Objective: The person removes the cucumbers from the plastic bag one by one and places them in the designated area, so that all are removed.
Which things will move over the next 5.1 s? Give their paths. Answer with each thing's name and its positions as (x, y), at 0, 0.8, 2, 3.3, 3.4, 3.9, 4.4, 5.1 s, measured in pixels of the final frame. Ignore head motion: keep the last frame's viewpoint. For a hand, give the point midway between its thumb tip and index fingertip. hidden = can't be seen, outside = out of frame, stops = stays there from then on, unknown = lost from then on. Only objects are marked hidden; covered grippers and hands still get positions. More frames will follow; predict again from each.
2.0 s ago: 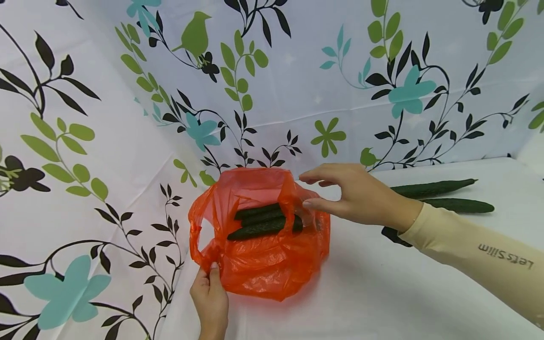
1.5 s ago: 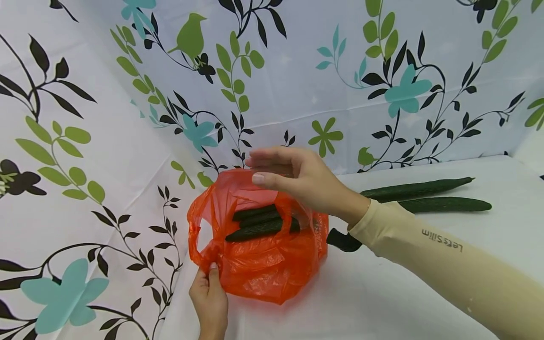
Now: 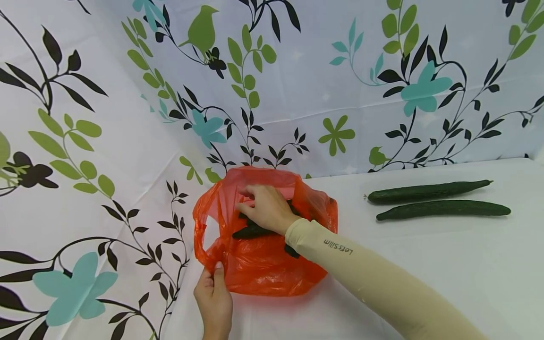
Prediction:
green cucumber: (253, 231) (253, 231) (250, 232) (250, 234) (249, 234) (252, 234) (257, 225) (254, 218)
right hand: (233, 197) (248, 220) (257, 225) (259, 229) (259, 229) (259, 228) (259, 221) (255, 218)

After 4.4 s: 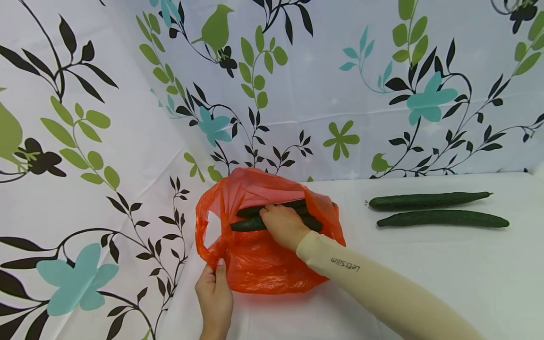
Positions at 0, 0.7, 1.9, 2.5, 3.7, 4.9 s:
green cucumber: (262, 224) (260, 216) (260, 199) (301, 176) (406, 196) (437, 218)
right hand: (261, 221) (258, 218) (254, 190) (299, 156) (397, 192) (425, 219)

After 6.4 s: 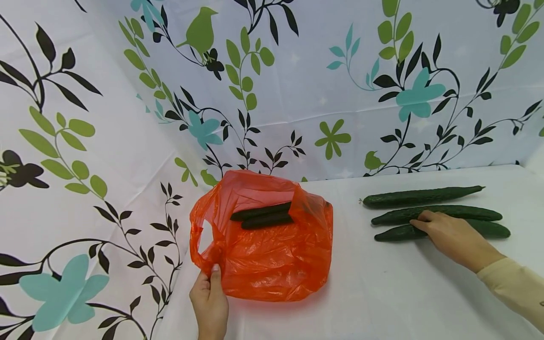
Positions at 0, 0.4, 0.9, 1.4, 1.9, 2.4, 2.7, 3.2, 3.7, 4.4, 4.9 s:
right hand: (414, 227) (415, 227) (413, 228) (413, 226) (415, 225) (400, 216) (380, 206) (332, 211) (279, 221) (237, 193) (231, 184)

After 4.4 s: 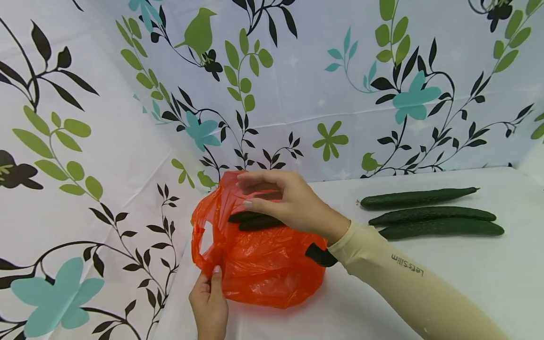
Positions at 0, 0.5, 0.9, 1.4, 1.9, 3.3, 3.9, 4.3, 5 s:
green cucumber: (263, 224) (263, 224) (263, 224) (263, 224) (263, 224) hidden (254, 227) (254, 229) (255, 232)
right hand: (237, 194) (230, 185) (230, 193) (237, 193) (242, 205) unknown

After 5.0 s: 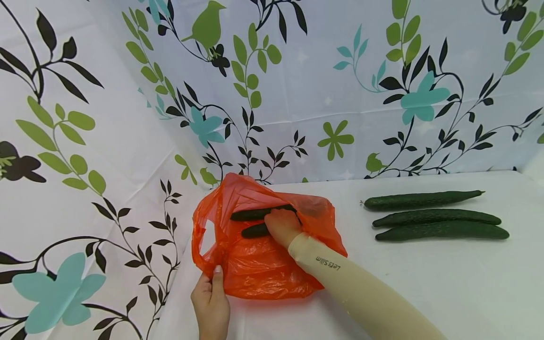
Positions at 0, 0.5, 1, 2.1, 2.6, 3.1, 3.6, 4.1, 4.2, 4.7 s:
green cucumber: (261, 230) (259, 229) (258, 226) (255, 209) (261, 200) (289, 185) (353, 163) (389, 169) (394, 171) (409, 184)
right hand: (266, 224) (263, 223) (260, 217) (249, 214) (254, 198) (283, 177) (340, 160) (376, 171) (383, 174) (403, 189)

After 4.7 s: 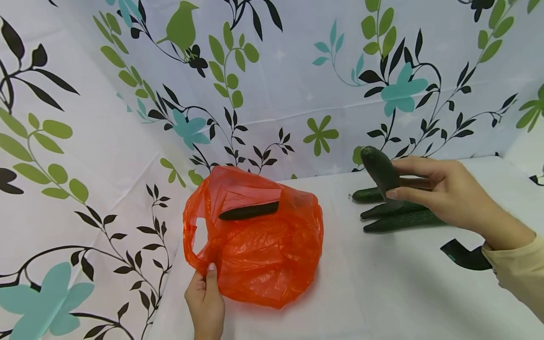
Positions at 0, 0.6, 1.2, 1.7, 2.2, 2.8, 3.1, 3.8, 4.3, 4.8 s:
green cucumber: (384, 177) (408, 192) (426, 214) (435, 227) (431, 235) stops
right hand: (380, 182) (393, 199) (405, 221) (409, 232) (405, 236) (405, 237) (404, 237) (404, 238) (405, 238) (381, 237)

